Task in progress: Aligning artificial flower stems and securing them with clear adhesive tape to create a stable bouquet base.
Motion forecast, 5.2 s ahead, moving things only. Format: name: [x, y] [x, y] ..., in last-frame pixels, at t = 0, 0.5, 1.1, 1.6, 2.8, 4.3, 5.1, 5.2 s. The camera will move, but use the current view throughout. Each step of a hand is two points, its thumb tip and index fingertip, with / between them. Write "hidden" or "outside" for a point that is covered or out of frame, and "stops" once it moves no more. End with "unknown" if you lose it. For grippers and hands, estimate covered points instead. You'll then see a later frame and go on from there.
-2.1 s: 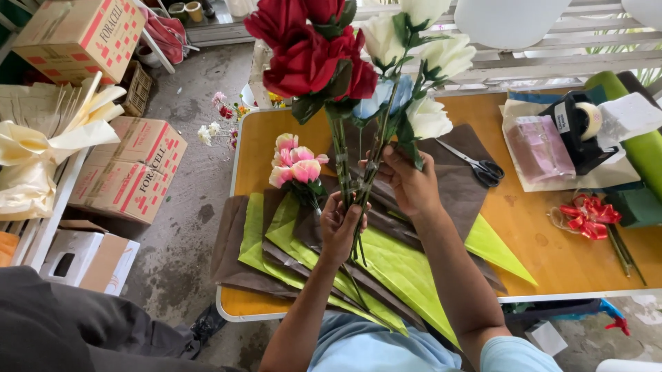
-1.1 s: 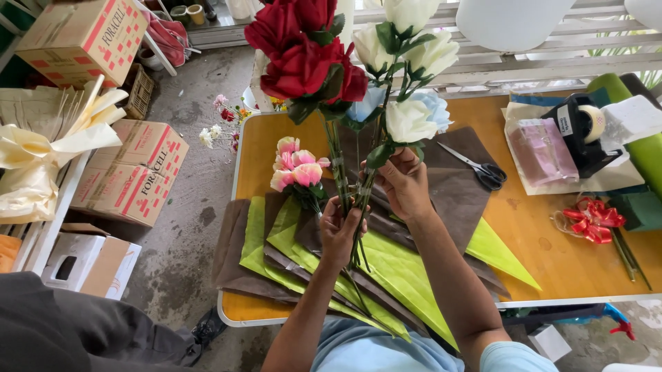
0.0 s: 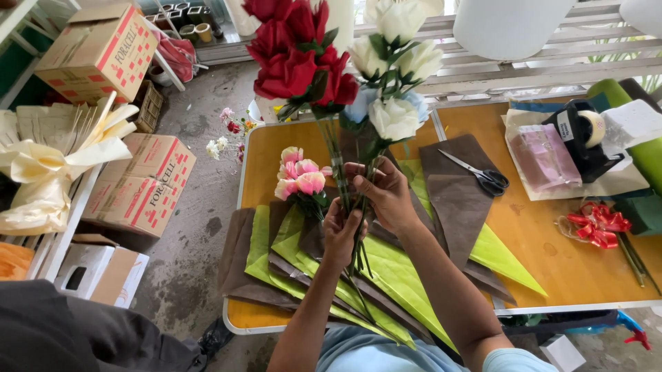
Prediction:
bunch of red, white and blue artificial roses: [352, 109] [377, 106] [389, 113] [396, 119] [385, 125] [393, 105] [373, 109] [368, 110]
strip of clear adhesive tape: hidden hidden hidden hidden [620, 141] [367, 192] [349, 200] [347, 200]
left hand: [358, 209]/[357, 202] [372, 211]/[371, 205] [377, 214]/[377, 218] [379, 223]/[376, 228] [384, 249]/[381, 251] [386, 212]/[375, 209] [367, 210]/[354, 204] [365, 211]/[353, 206]
right hand: [350, 177]/[358, 164] [350, 182]/[354, 167] [361, 196]/[364, 166] [459, 192]/[461, 174] [628, 144]/[632, 155] [367, 187]/[366, 192] [348, 193]/[368, 166] [345, 194]/[367, 162]

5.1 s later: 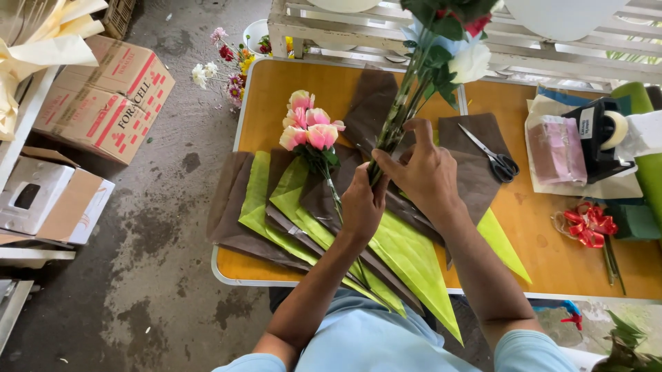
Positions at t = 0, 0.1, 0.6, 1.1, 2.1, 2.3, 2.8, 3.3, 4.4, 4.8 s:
bunch of red, white and blue artificial roses: [429, 62] [423, 62] [417, 66] [396, 57] [467, 79] [475, 83] [491, 86] [480, 82] [418, 60] [398, 69]
left hand: [391, 176]/[376, 167] [389, 177]/[375, 169] [386, 183]/[356, 156] [379, 181]/[352, 152] [398, 203]/[394, 165] [407, 205]/[405, 167] [415, 210]/[399, 163] [410, 204]/[386, 159] [387, 106]/[396, 109] [376, 110]/[387, 108]
right hand: [380, 155]/[408, 129] [377, 156]/[409, 124] [380, 168]/[406, 113] [401, 169]/[392, 118] [396, 176]/[404, 177] [407, 180]/[401, 151] [413, 176]/[411, 145] [443, 161]/[406, 140] [387, 178]/[382, 168] [382, 180]/[379, 168]

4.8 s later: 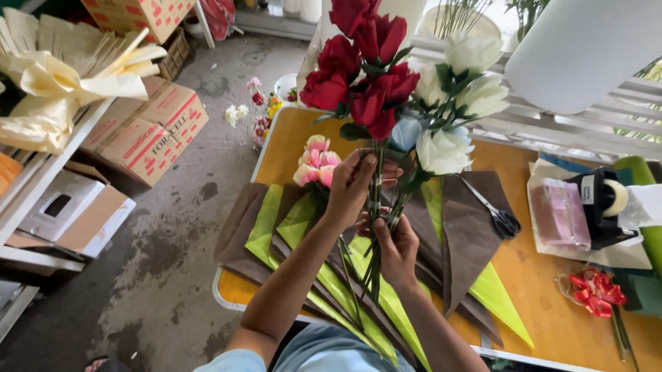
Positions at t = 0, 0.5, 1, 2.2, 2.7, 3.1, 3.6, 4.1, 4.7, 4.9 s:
bunch of red, white and blue artificial roses: [398, 126] [415, 147] [458, 169] [467, 105] [460, 113] [456, 116] [444, 119] [436, 114] [423, 106] [427, 121]
bunch of pink artificial roses: [320, 174] [320, 174] [325, 182] [367, 113] [342, 109] [335, 97] [331, 111] [331, 114] [319, 92] [315, 105]
left hand: [376, 158]/[386, 157] [380, 170]/[379, 157] [348, 243]/[343, 245] [387, 203]/[389, 183] [379, 198]/[373, 179] [349, 163]/[355, 155] [349, 154]/[356, 156] [352, 155]/[351, 149] [338, 130]/[342, 129] [341, 146]/[345, 143]
right hand: [380, 221]/[377, 211] [396, 228]/[394, 223] [428, 245]/[426, 240] [413, 196]/[414, 189] [409, 196]/[407, 192] [405, 194]/[406, 193] [388, 202]/[397, 198] [397, 200]/[402, 194] [384, 192]/[388, 186] [380, 196]/[383, 192]

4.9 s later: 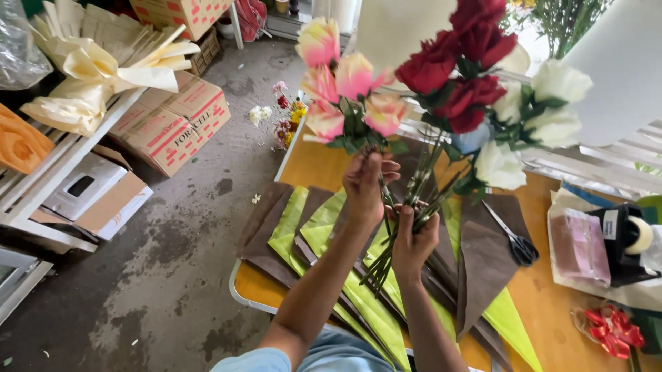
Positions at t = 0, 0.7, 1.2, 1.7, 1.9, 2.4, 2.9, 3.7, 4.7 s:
bunch of red, white and blue artificial roses: [463, 139] [458, 147] [467, 142] [423, 171] [404, 194] [399, 195] [400, 195] [402, 197] [405, 198]
bunch of pink artificial roses: [352, 114] [374, 133] [375, 127] [362, 165] [357, 186] [355, 189] [354, 188] [360, 185] [368, 184]
left hand: [375, 156]/[379, 153] [388, 175]/[390, 178] [387, 207]/[394, 184] [378, 242]/[373, 227] [368, 248]/[366, 241] [384, 260]/[379, 252] [388, 259]/[381, 254] [394, 250]/[386, 251] [394, 252]/[389, 260]
right hand: [409, 208]/[412, 204] [407, 215]/[411, 215] [408, 209]/[411, 210] [392, 227]/[393, 231] [390, 232]/[388, 238] [389, 247]/[393, 245] [404, 229]/[404, 233] [398, 233]/[397, 239] [400, 232]/[398, 236]

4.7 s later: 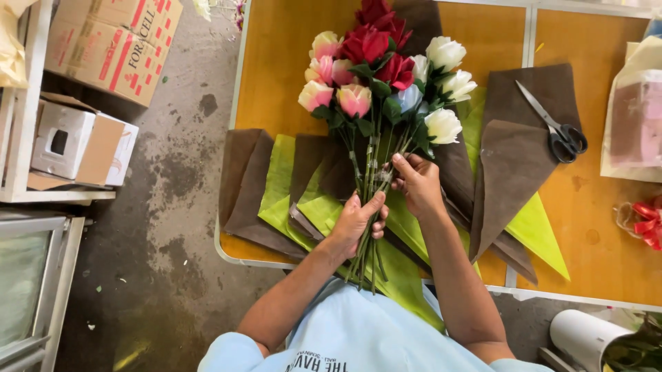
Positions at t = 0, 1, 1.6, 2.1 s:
bunch of red, white and blue artificial roses: [395, 109] [405, 90] [422, 94] [413, 107]
bunch of pink artificial roses: [339, 101] [342, 82] [344, 86] [356, 98]
left hand: [383, 190]/[378, 197] [391, 196]/[386, 203] [392, 207]/[388, 213] [388, 195]/[388, 208]
right hand: [393, 153]/[391, 157] [393, 147]/[388, 151] [368, 175]/[365, 167] [372, 173]/[365, 177]

